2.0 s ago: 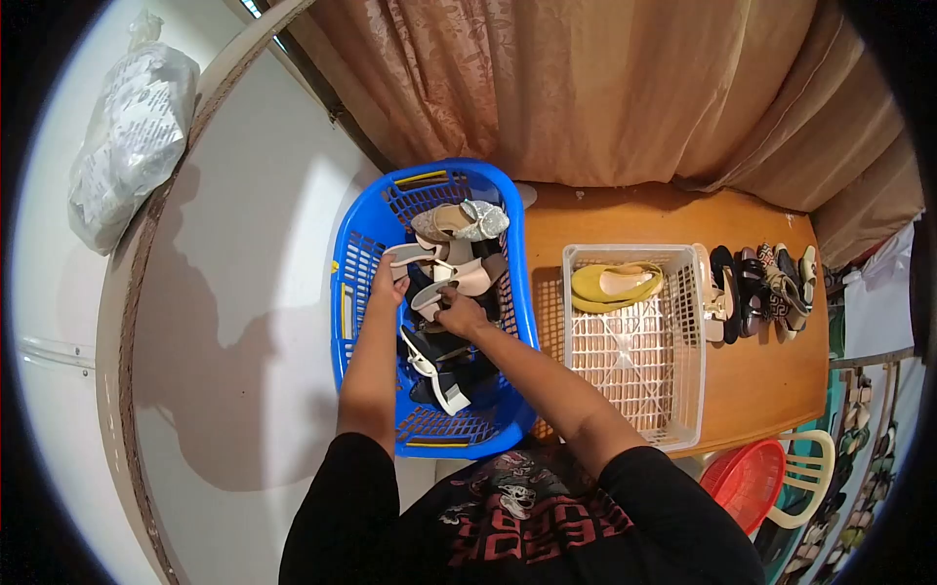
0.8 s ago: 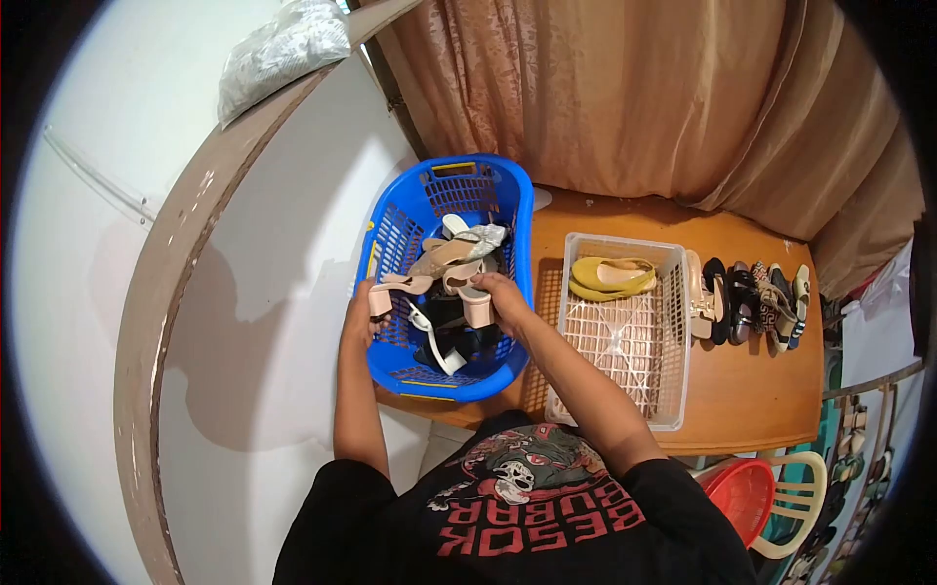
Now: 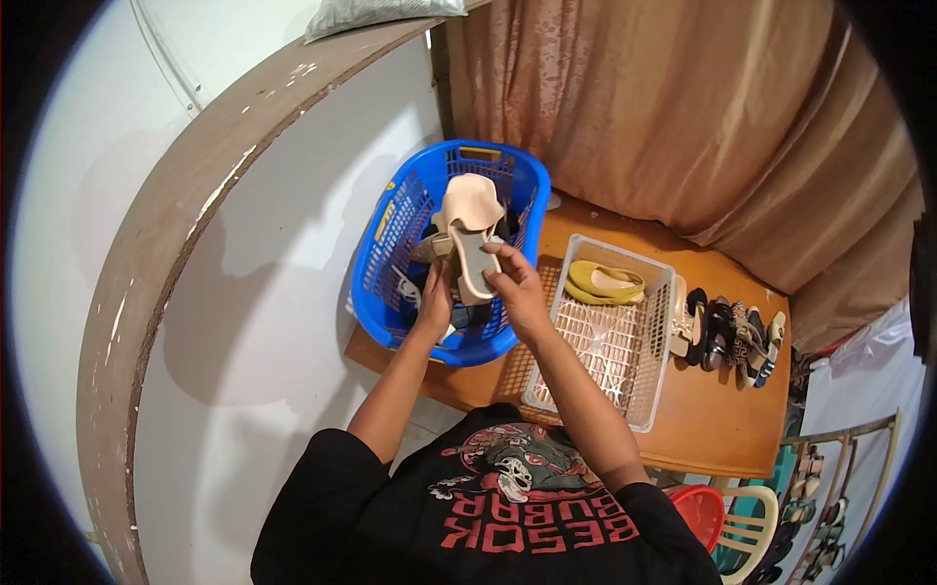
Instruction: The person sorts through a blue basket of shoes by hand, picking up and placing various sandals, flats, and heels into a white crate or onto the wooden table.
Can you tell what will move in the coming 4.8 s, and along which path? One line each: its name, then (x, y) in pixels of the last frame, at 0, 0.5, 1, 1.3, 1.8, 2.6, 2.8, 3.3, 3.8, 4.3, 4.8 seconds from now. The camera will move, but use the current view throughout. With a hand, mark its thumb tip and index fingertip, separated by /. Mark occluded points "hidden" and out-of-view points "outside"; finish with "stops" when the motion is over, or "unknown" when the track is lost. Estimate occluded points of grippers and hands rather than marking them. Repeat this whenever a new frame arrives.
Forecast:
beige block-heel mule with grey insole: (473, 234) (509, 230) (545, 235) (603, 246) (622, 329) (608, 306) stops
beige block-heel mule with grey insole: (447, 240) (487, 212) (523, 217) (581, 217) (607, 315) (595, 319) stops
left hand: (440, 261)/(449, 250) (466, 263)/(491, 253) (506, 270)/(526, 264) (562, 277)/(577, 274) (622, 350)/(608, 344) (618, 310)/(622, 313) (622, 301)/(628, 307) (618, 305)/(624, 316) (616, 332)/(617, 335) (584, 362)/(590, 355) (535, 355)/(537, 337)
right hand: (487, 273)/(486, 249) (508, 273)/(516, 248) (536, 281)/(563, 248) (599, 288)/(596, 274) (632, 366)/(630, 351) (636, 312)/(638, 300) (636, 308)/(644, 296) (630, 318)/(640, 303) (641, 353)/(632, 342) (600, 382)/(588, 364) (546, 363)/(533, 343)

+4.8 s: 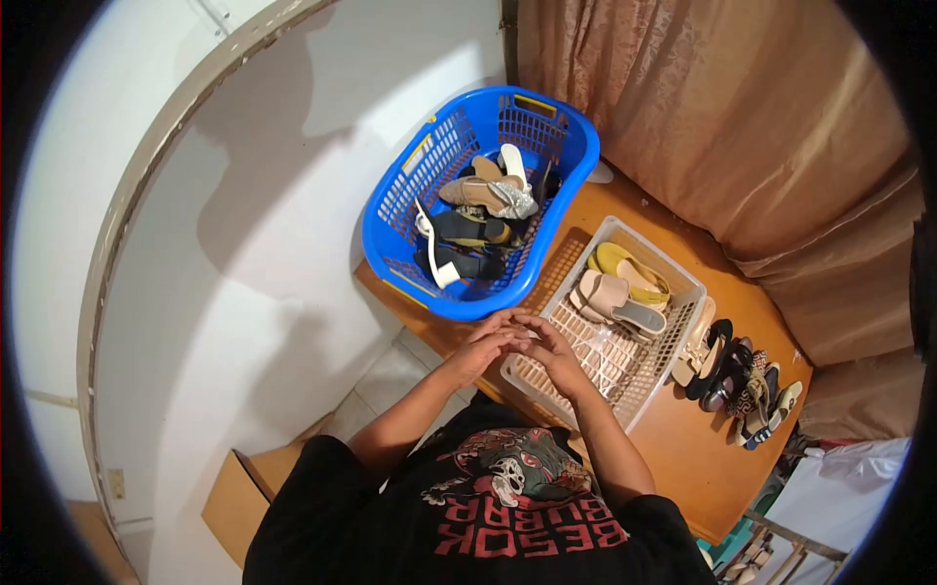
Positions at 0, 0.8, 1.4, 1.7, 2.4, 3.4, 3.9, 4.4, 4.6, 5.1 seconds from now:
tan pointed flat nested with silver strappy sandal: (488, 195) (484, 191) (486, 198) (482, 199) (465, 178) (506, 187) (589, 246) (612, 333) (603, 354) (591, 334)
left hand: (512, 332)/(524, 314) (443, 200)/(456, 202) (453, 185)/(453, 190) (449, 178)/(457, 189) (413, 132)/(446, 127) (476, 141)/(494, 134) (575, 269)/(572, 224) (617, 350)/(597, 325) (610, 369)/(606, 366) (602, 346)/(599, 348)
right hand: (522, 345)/(518, 319) (508, 202)/(516, 186) (511, 214)/(520, 194) (506, 199)/(515, 188) (510, 205)/(506, 192) (503, 219)/(512, 212) (582, 290)/(589, 279) (646, 366)/(635, 355) (639, 370)/(630, 363) (622, 349)/(631, 335)

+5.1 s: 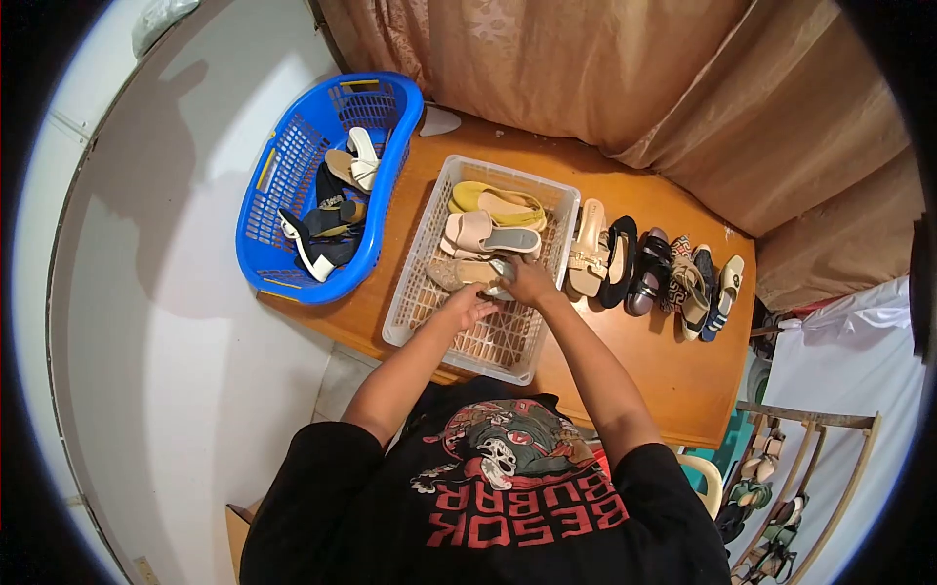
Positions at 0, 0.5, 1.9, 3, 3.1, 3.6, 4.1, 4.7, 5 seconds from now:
white heeled slide sandal: (303, 247) (303, 247) (303, 247) (303, 247) (303, 247) (303, 247) (295, 249) (309, 249) (321, 227)
left hand: (485, 283)/(487, 286) (471, 281)/(470, 290) (454, 275)/(444, 262) (431, 304)/(434, 303) (413, 307)/(416, 305) (316, 271)/(319, 268) (277, 235)/(285, 231) (297, 218)/(302, 217) (309, 216)/(302, 205)
right hand: (499, 278)/(509, 262) (507, 305)/(512, 261) (502, 310)/(512, 271) (494, 323)/(494, 305) (492, 312)/(490, 296) (398, 284)/(397, 274) (335, 238)/(333, 231) (327, 201)/(333, 190) (330, 182)/(353, 164)

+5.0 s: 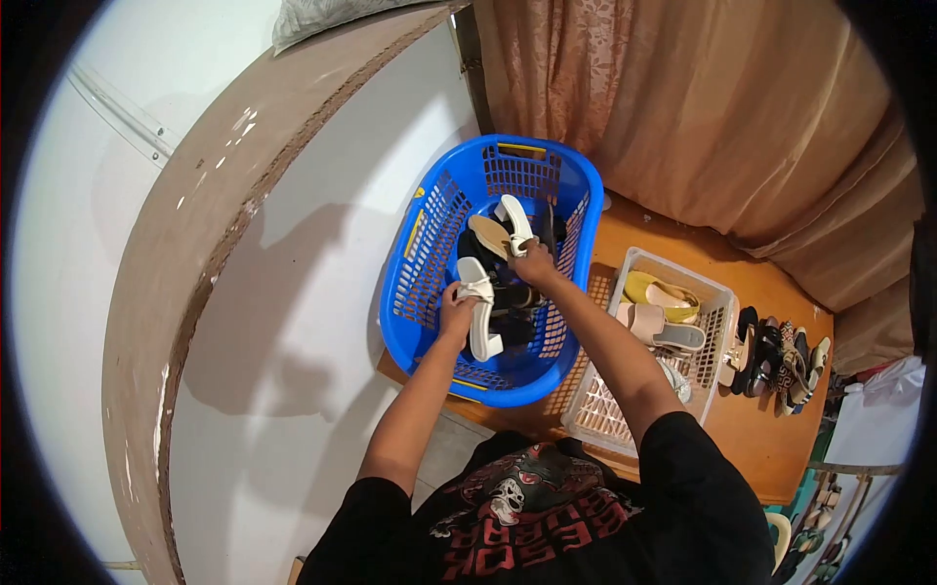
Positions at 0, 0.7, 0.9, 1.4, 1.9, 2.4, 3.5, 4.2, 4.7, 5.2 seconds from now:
white heeled slide sandal: (479, 307) (486, 303) (485, 301) (487, 297) (490, 299) (486, 273) (539, 275) (679, 321) (662, 413) (634, 419)
white heeled slide sandal: (520, 228) (517, 228) (517, 226) (507, 223) (501, 223) (517, 213) (572, 275) (685, 328) (666, 399) (637, 402)
left hand: (476, 298)/(461, 282) (502, 320)/(471, 308) (499, 321)/(469, 304) (493, 311)/(494, 305) (497, 315)/(497, 312) (494, 288)/(491, 272) (573, 318)/(574, 293) (666, 346)/(675, 323) (661, 353)/(651, 337) (617, 365)/(607, 370)
right hand: (504, 264)/(524, 244) (514, 250)/(529, 245) (519, 249)/(531, 247) (528, 241)/(531, 238) (507, 249)/(504, 243) (521, 269)/(520, 249) (587, 329)/(596, 301) (692, 380)/(703, 351) (691, 427)/(689, 397) (666, 418)/(664, 401)

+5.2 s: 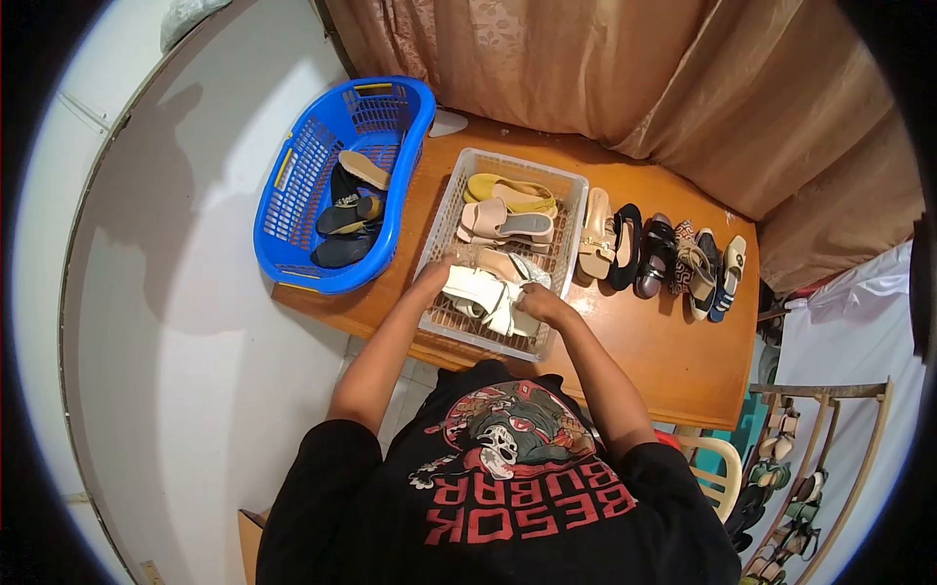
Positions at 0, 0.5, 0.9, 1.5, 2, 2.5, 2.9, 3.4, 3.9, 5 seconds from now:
white heeled slide sandal: (476, 306) (476, 307) (476, 309) (480, 309) (483, 314) (480, 311) (451, 299) (382, 263) (382, 263) hidden
left hand: (455, 254)/(456, 266) (466, 271)/(453, 278) (471, 278)/(459, 277) (480, 301)/(472, 275) (479, 305)/(480, 285) (479, 306)/(481, 285) (465, 300)/(474, 270) (308, 214)/(314, 202) (337, 231)/(330, 218) (336, 259)/(331, 247)
right hand: (515, 306)/(518, 291) (520, 301)/(518, 291) (520, 322)/(522, 290) (523, 331)/(518, 288) (524, 332)/(517, 293) (522, 333)/(516, 291) (507, 311)/(510, 266) (398, 239)/(393, 221) (354, 200)/(367, 174) (367, 209)/(374, 203)

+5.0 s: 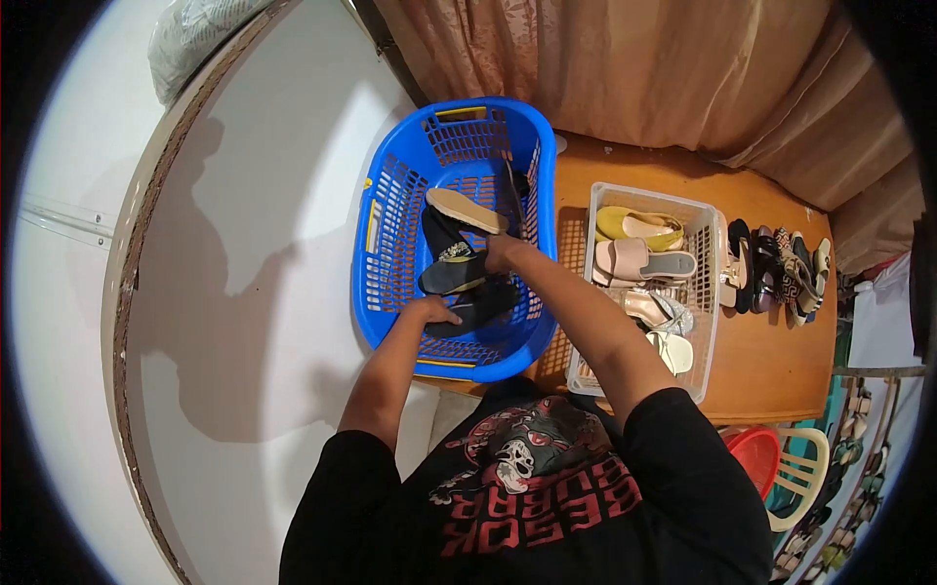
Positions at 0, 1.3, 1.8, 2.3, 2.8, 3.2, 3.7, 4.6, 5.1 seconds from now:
black espadrille with cream toe and tan sole: (467, 211) (467, 211) (463, 209) (466, 198) (463, 230) (461, 237) (480, 237) (479, 209) (535, 221)
black slide sandal with patterned strap: (447, 240) (447, 240) (447, 240) (447, 240) (447, 240) (447, 240) (448, 243) (441, 204) (494, 194)
left hand: (458, 322)/(443, 306) (455, 326)/(447, 324) (461, 322)/(455, 323) (455, 326)/(451, 316) (452, 317)/(447, 308) (437, 308)/(428, 302) (453, 259)/(446, 237) (447, 234)/(440, 213) (510, 242)/(498, 203)
right hand: (493, 265)/(495, 253) (491, 285)/(488, 262) (481, 249)/(487, 240) (475, 225)/(474, 217) (479, 255)/(478, 247) (482, 257)/(485, 251) (495, 263)/(490, 255) (495, 253)/(493, 229) (537, 255)/(536, 237)

